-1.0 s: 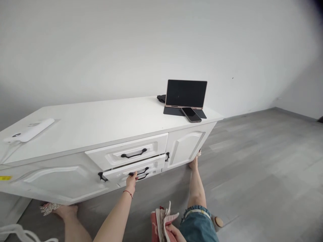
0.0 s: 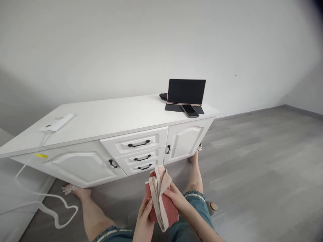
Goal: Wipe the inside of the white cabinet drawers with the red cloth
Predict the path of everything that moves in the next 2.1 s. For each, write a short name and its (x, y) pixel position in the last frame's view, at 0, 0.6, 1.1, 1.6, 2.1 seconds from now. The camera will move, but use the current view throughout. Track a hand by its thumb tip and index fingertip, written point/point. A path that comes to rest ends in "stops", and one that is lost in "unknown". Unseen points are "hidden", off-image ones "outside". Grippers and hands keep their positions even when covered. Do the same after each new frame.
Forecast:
red cloth with cream trim: (161, 198) (148, 208) (152, 219) (152, 232) (153, 241)
left hand: (152, 200)/(152, 190) (150, 216)/(137, 195) (151, 233)/(139, 206) (148, 233)/(147, 220) (152, 238)/(148, 227)
right hand: (160, 189)/(158, 179) (168, 220)/(162, 194) (163, 229)/(160, 218) outside outside

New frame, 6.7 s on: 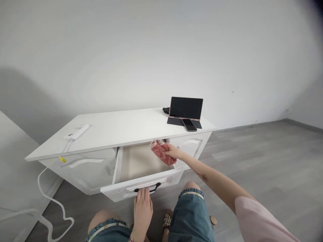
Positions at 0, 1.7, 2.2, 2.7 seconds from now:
red cloth with cream trim: (163, 152) hidden (150, 151) (156, 168)
left hand: (146, 198)/(150, 191) (143, 207)/(149, 191) (145, 207)/(150, 189) (146, 202)/(146, 198)

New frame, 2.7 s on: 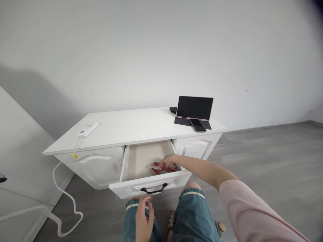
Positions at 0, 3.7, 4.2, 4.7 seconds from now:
red cloth with cream trim: (163, 167) (133, 159) (135, 160) (136, 162)
left hand: (153, 201)/(152, 197) (153, 188)/(152, 192) stops
right hand: (166, 170)/(158, 167) (136, 160)/(134, 158) unknown

